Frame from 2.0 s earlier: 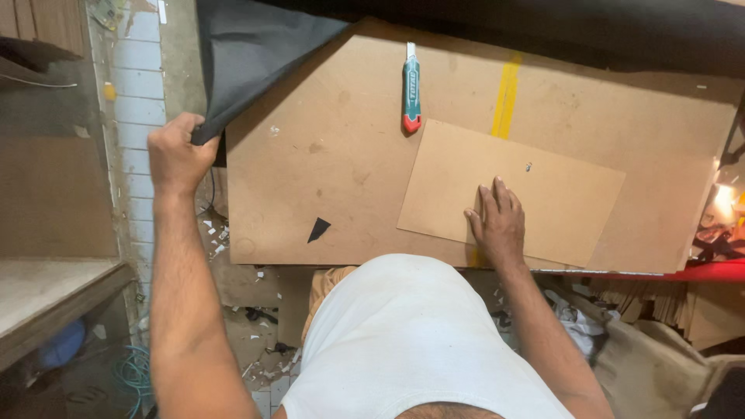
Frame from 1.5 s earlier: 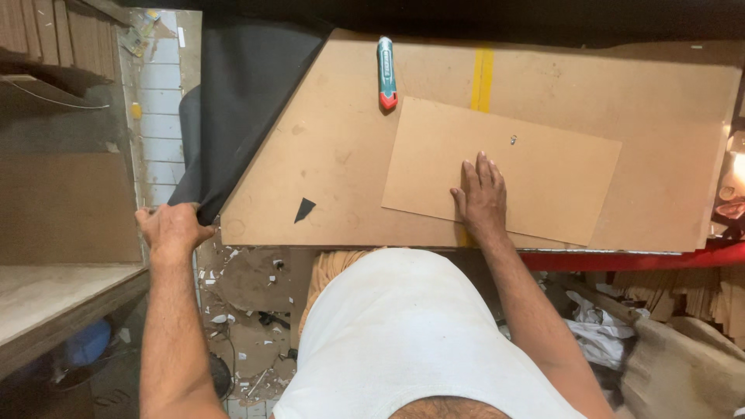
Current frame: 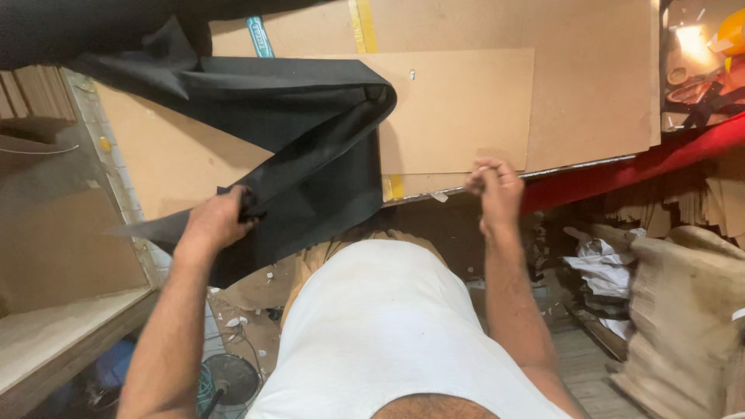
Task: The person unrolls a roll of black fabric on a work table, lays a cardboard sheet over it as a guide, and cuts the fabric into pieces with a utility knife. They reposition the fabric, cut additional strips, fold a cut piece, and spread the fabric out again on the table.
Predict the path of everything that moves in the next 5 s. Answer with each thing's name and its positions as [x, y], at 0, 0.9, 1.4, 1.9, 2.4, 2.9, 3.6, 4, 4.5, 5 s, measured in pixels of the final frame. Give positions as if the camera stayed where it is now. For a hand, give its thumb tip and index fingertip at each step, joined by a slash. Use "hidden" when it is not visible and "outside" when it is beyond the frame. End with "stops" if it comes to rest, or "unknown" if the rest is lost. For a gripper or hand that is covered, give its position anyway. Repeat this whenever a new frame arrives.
roll of black fabric: [297, 122] [367, 87] [320, 95] [326, 94] [343, 96] [364, 62] [395, 65] [312, 34] stops
rectangular cardboard sheet: [436, 113] [436, 113] [436, 113] [436, 113] [436, 113] [436, 113] [436, 113] [363, 158] [336, 169] [229, 220]
left hand: [262, 224]/[249, 185] outside outside outside [245, 71]/outside outside [339, 148]/[290, 140] [343, 149]/[287, 134] [265, 210]/[262, 201] [124, 281]/[92, 271]
right hand: [481, 169]/[478, 162] [645, 124]/[639, 137] [534, 155]/[555, 148] [668, 83]/[681, 70] [662, 46]/[687, 26] outside [578, 94]/[594, 95] [538, 129]/[558, 109] [532, 137]/[553, 116] [516, 140]/[530, 122]

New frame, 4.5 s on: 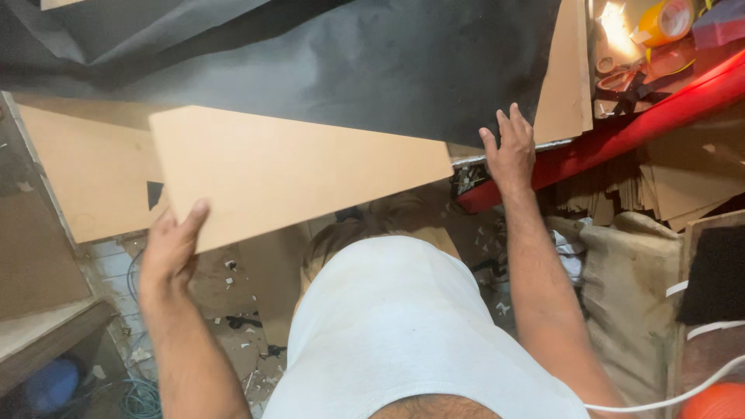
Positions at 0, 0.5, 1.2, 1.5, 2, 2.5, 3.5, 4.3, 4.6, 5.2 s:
rectangular cardboard sheet: [285, 169] [149, 220] [414, 66] [418, 65] [424, 61] [425, 51] [427, 57] [421, 63] [425, 64] [423, 70]
left hand: [200, 210]/[199, 201] [7, 288]/outside [302, 108]/[277, 69] [306, 139]/[280, 93] [316, 133]/[289, 93] [322, 129]/[294, 88] [310, 128]/[295, 102] [309, 127]/[296, 108] stops
right hand: [481, 134]/[499, 112] [463, 134]/[475, 117] [527, 117]/[542, 101] [511, 152]/[526, 129] [550, 29]/[567, 27] outside [535, 143]/[547, 128] [530, 142]/[535, 136] stops

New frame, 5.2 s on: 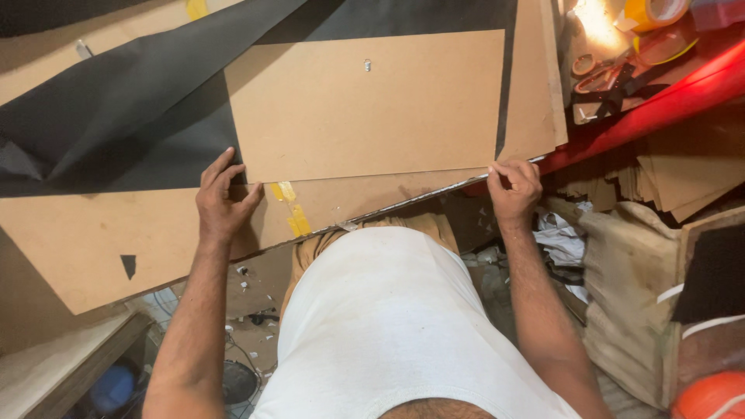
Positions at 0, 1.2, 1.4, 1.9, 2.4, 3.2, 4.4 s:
teal and red utility knife: [84, 49] [84, 49] [76, 52] [20, 33] [441, 149] [501, 68] [506, 219]
left hand: [259, 186]/[243, 169] [111, 48]/[107, 49] [95, 40]/[54, 38] [52, 41]/[13, 29] [434, 155]/[436, 107] [427, 134]/[452, 57] [432, 124]/[454, 60]
right hand: [492, 170]/[495, 165] [508, 165]/[511, 157] [515, 171]/[520, 166] [490, 150]/[493, 143] [423, 164]/[440, 124] [496, 72]/[511, 41] [497, 213]/[509, 189]

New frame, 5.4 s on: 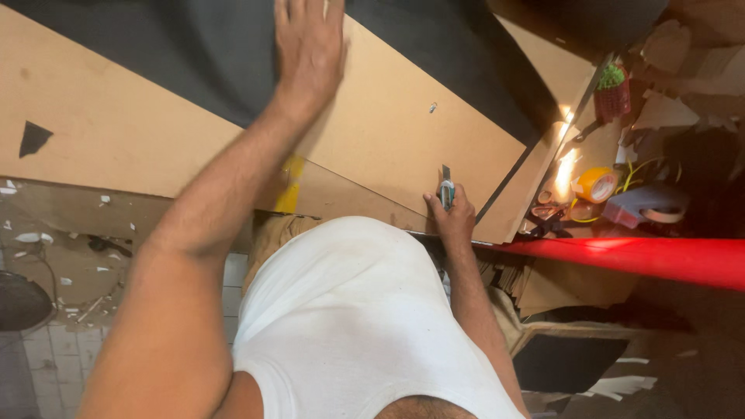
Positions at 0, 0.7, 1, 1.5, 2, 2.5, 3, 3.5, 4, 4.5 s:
teal and red utility knife: [446, 192] [383, 36] [347, 5] [346, 10] [454, 93] [546, 163] [553, 174] [343, 184] [315, 37] [317, 46]
left hand: [351, 57]/outside [344, 107]/[330, 46] [347, 118]/[332, 49] [346, 123]/[327, 51] [353, 140]/[329, 56] [365, 136]/[330, 54] [368, 139]/[340, 47] [335, 120]/[357, 79] [340, 105]/[381, 82] [337, 102]/[379, 80]
right hand: [426, 194]/[444, 195] [379, 43]/[367, 8] [346, 14]/outside [347, 18]/outside [457, 96]/[436, 73] [546, 164]/[532, 142] [549, 180]/[543, 157] [338, 190]/[345, 165] [298, 36]/[325, 15] [301, 42]/[329, 20]

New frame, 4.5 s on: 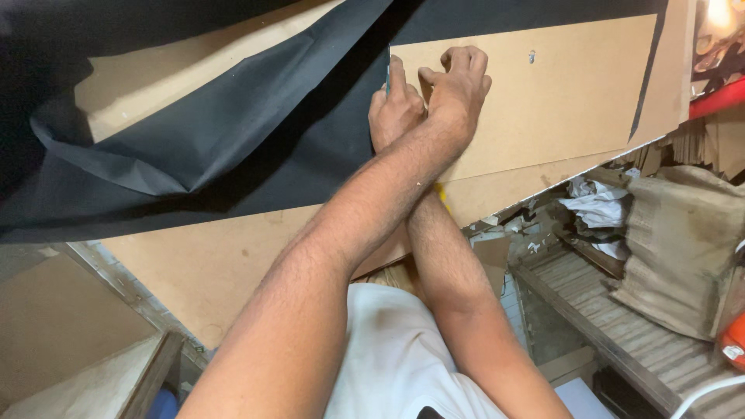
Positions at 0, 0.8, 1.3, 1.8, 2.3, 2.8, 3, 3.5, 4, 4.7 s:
rectangular cardboard sheet: [518, 99] [518, 99] [518, 99] [518, 99] [518, 99] [524, 94] [523, 91] [477, 102] [481, 118] [484, 138]
teal and red utility knife: [388, 81] [390, 216] [360, 215] [372, 208] stops
thin black fabric strip: [646, 79] [646, 79] [646, 79] [646, 79] [705, 89] hidden hidden hidden hidden hidden
rectangular black fabric piece: hidden hidden hidden hidden hidden [707, 88] [707, 88] [642, 40] [668, 98] [656, 98]
left hand: [438, 116]/[465, 69] [432, 129]/[466, 81] [417, 128]/[441, 92] [419, 196]/[412, 162] [409, 190]/[397, 156] [411, 189]/[388, 150] [416, 177]/[384, 148] [408, 152]/[377, 138] [405, 136]/[381, 142] [427, 60]/[405, 45]
right hand: [386, 93]/[398, 58] [398, 220]/[407, 195] [385, 251]/[391, 217] [609, 136]/[653, 132] [680, 126]/[680, 128] [603, 135]/[619, 134] [630, 113]/[614, 130] [612, 121]/[620, 107] [617, 132]/[621, 133] [637, 121]/[636, 124]

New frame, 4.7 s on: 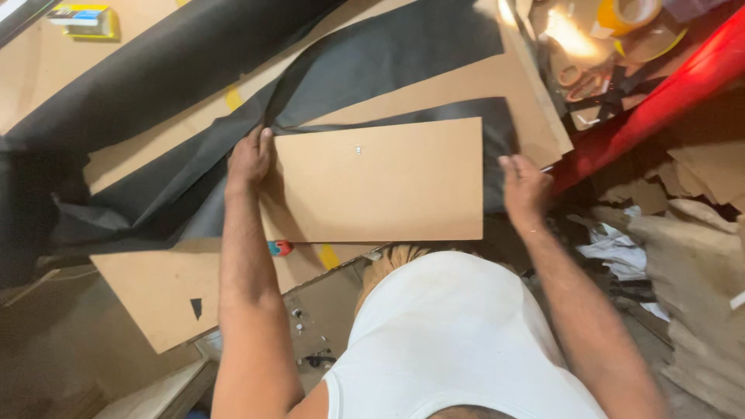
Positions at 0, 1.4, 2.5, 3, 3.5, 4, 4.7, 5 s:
roll of black fabric: [221, 145] [221, 145] [221, 173] [205, 120] [195, 112] stops
rectangular cardboard sheet: [372, 183] [362, 180] [355, 187] stops
teal and red utility knife: [276, 248] [276, 248] [326, 98] [333, 87] [309, 120] [312, 120] [317, 121] [314, 80]
rectangular black fabric piece: [491, 134] [168, 87] stops
left hand: [269, 128]/[265, 120] [313, 225]/[293, 213] [251, 120]/[250, 112] [260, 99]/[228, 95] [260, 98]/[230, 97] [259, 96]/[231, 97] [256, 98]/[229, 96] [236, 98]/[220, 96]
right hand: [504, 157]/[512, 159] [439, 183]/[412, 138] [304, 111]/[295, 97] [302, 105]/[302, 79] [279, 120]/[262, 110] [284, 121]/[268, 111] [293, 119]/[279, 113] [279, 100]/[269, 65]

